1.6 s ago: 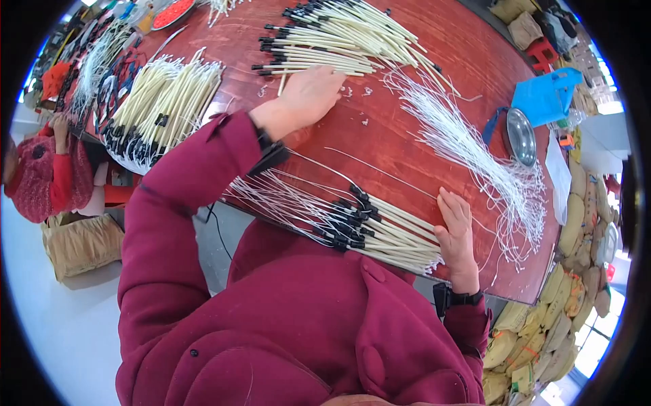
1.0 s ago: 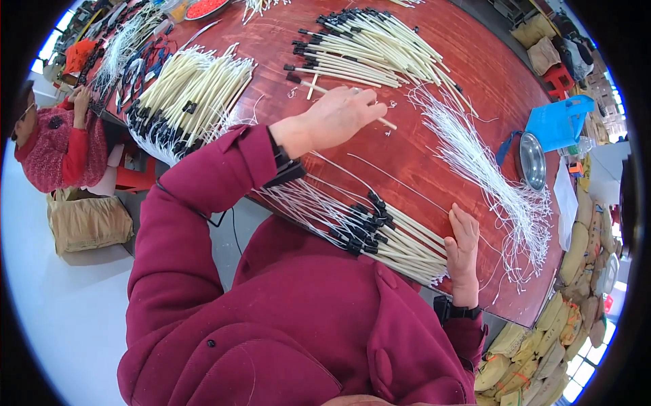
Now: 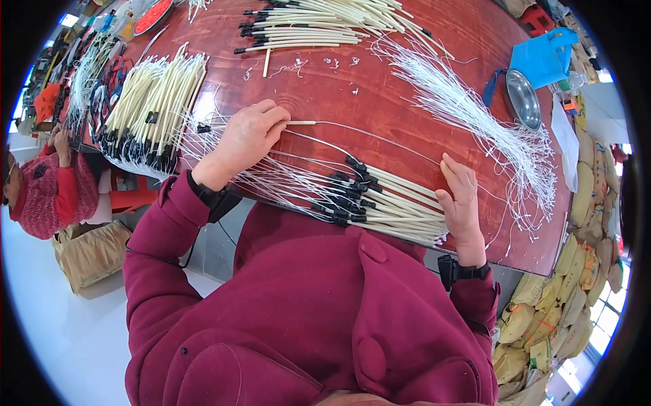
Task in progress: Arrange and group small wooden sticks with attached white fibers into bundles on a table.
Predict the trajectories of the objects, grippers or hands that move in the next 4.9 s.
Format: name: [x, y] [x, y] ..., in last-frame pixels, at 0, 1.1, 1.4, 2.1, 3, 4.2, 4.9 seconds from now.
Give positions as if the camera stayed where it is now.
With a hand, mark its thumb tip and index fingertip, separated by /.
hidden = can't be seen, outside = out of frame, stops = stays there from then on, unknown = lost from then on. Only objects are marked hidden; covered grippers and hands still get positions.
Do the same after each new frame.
cream stick with black tip: hidden [289, 114] [374, 128] [392, 146] [405, 184] hidden hidden
white string: [407, 148] [407, 148] [453, 163] [324, 105] hidden hidden hidden
right hand: [432, 191]/[444, 163] [429, 191]/[443, 161] [418, 186]/[433, 145] [429, 160]/[431, 160] [449, 169]/[457, 146] [442, 180]/[448, 156] [450, 174]/[448, 156]

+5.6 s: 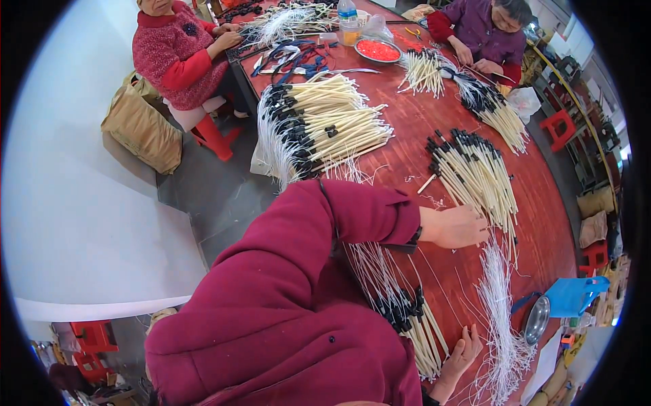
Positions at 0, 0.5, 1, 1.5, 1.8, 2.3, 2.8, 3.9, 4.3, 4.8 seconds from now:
cream stick with black tip: [466, 221] [426, 216] [384, 207] [385, 211] [387, 212] [438, 272] [441, 278] [435, 321] stops
white string: [444, 289] [444, 289] [444, 289] [444, 289] [444, 289] [468, 308] [426, 238] hidden hidden hidden
white string: hidden hidden hidden hidden hidden hidden hidden [478, 317] [471, 319] [456, 301]
left hand: [469, 237]/[473, 233] [434, 248]/[440, 247] [403, 230]/[404, 227] [405, 233]/[405, 230] [406, 234]/[408, 232] [442, 303]/[448, 302] [428, 238]/[429, 230] [446, 277]/[449, 269] [439, 287]/[444, 286] [426, 260]/[430, 259]
right hand: [463, 337]/[466, 327] [459, 339]/[464, 329] [458, 338]/[463, 327] [456, 336]/[463, 326] [456, 336]/[463, 327] [438, 327]/[464, 311] [442, 311]/[454, 303] [446, 343]/[455, 341] [452, 341]/[467, 331] [447, 335]/[469, 322]

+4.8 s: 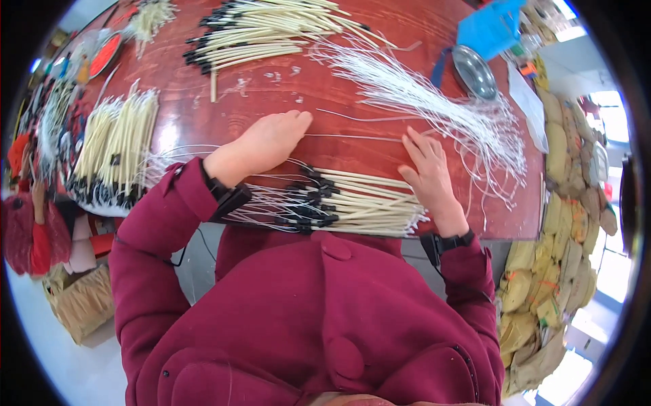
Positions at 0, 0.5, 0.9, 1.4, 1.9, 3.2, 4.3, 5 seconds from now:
cream stick with black tip: hidden hidden hidden [247, 114] [226, 128] [231, 134] [338, 134] [343, 138]
white string: [364, 137] [359, 136] [359, 136] [359, 136] [359, 136] [359, 136] hidden [294, 129]
left hand: [296, 135]/[299, 130] [292, 81]/[288, 70] [266, 51]/[267, 48] [269, 121]/[275, 115] [250, 133]/[255, 127] [257, 131]/[258, 127] [285, 120]/[289, 107] [294, 130]/[294, 123]
right hand: [400, 168]/[408, 137] [405, 176]/[413, 145] [392, 171]/[401, 142] [413, 169]/[414, 140] [408, 166]/[411, 140] [399, 166]/[410, 139] [372, 151]/[375, 139] [380, 146]/[383, 144]

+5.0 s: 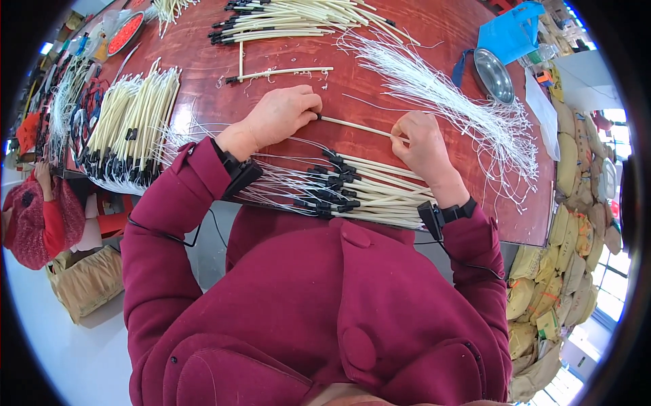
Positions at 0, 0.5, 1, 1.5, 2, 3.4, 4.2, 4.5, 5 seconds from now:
cream stick with black tip: [360, 127] [359, 129] [382, 131] [348, 151] [372, 162] stops
white string: [313, 115] [315, 118] [235, 109] hidden hidden hidden hidden hidden hidden
white string: hidden hidden hidden hidden hidden hidden [415, 131] [413, 123] [381, 131]
left hand: [313, 116]/[314, 109] [314, 121]/[312, 115] [126, 92]/[127, 90] [284, 129]/[288, 113] [316, 149]/[317, 141] [334, 123]/[336, 114] [387, 121]/[388, 110] [387, 116]/[386, 113] [312, 128]/[317, 125]
right hand: [396, 136]/[400, 135] [385, 137]/[387, 135] [423, 167]/[425, 168] [417, 160]/[419, 152] [414, 121]/[418, 110] [412, 162]/[413, 145] [436, 151]/[441, 130] [438, 154]/[442, 132] [422, 156]/[427, 128]

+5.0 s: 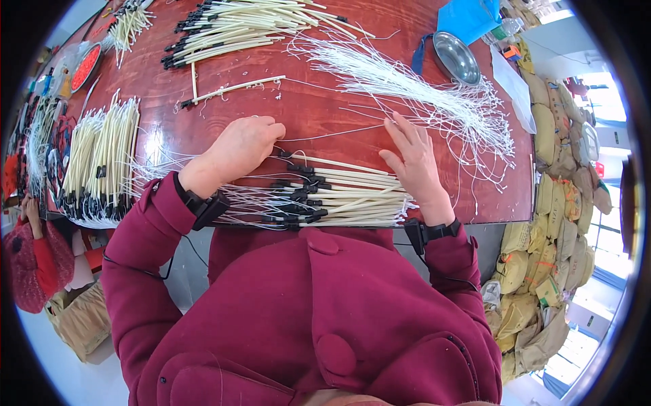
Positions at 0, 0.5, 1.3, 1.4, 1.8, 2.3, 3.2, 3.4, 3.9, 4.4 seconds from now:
cream stick with black tip: [233, 87] [233, 87] [204, 97] [191, 111] [187, 149] [191, 148] [288, 130] [303, 128] stops
white string: [341, 133] [316, 131] [314, 133] [314, 133] [314, 133] [314, 133] [314, 133] [314, 133] [277, 128] [242, 126]
left hand: [272, 140]/[277, 136] [251, 130]/[248, 121] [234, 88]/[235, 85] [221, 101]/[223, 99] [212, 140]/[213, 137] [216, 137]/[218, 134] [343, 140]/[346, 132] [273, 120]/[272, 112] [257, 133]/[253, 123] [220, 129]/[221, 114]
right hand: [389, 151]/[390, 122] [385, 158]/[382, 134] [389, 149]/[384, 133] [387, 149]/[384, 132] [386, 149]/[383, 132] [385, 147]/[382, 131] [355, 157]/[353, 123] [375, 146]/[379, 113] [336, 141]/[332, 114] [344, 138]/[349, 134]

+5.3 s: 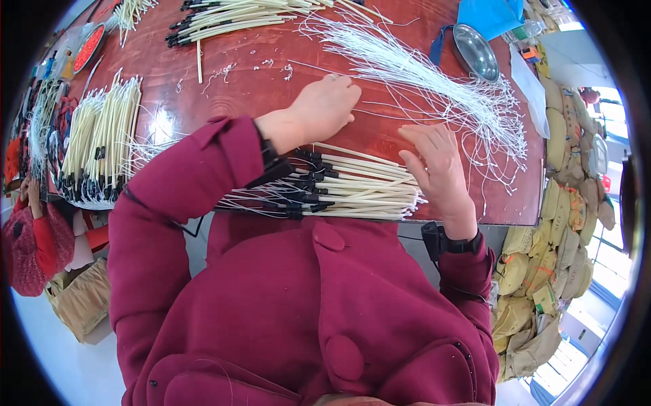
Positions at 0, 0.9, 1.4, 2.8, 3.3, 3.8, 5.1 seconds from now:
cream stick with black tip: hidden hidden hidden [198, 120] [204, 117] [266, 103] [309, 102]
white string: [392, 117] [345, 110] [337, 111] [337, 111] [337, 111] [337, 111] [379, 110]
left hand: [349, 113]/[351, 103] [262, 114]/[272, 107] [276, 71]/[273, 59] [229, 118]/[235, 108] [235, 115]/[240, 106] [295, 111]/[301, 106] [341, 112]/[343, 107]
right hand: [405, 155]/[404, 134] [392, 138]/[394, 109] [398, 139]/[401, 112] [395, 135]/[400, 110] [394, 136]/[399, 110] [385, 140]/[391, 107] [387, 127]/[381, 102]

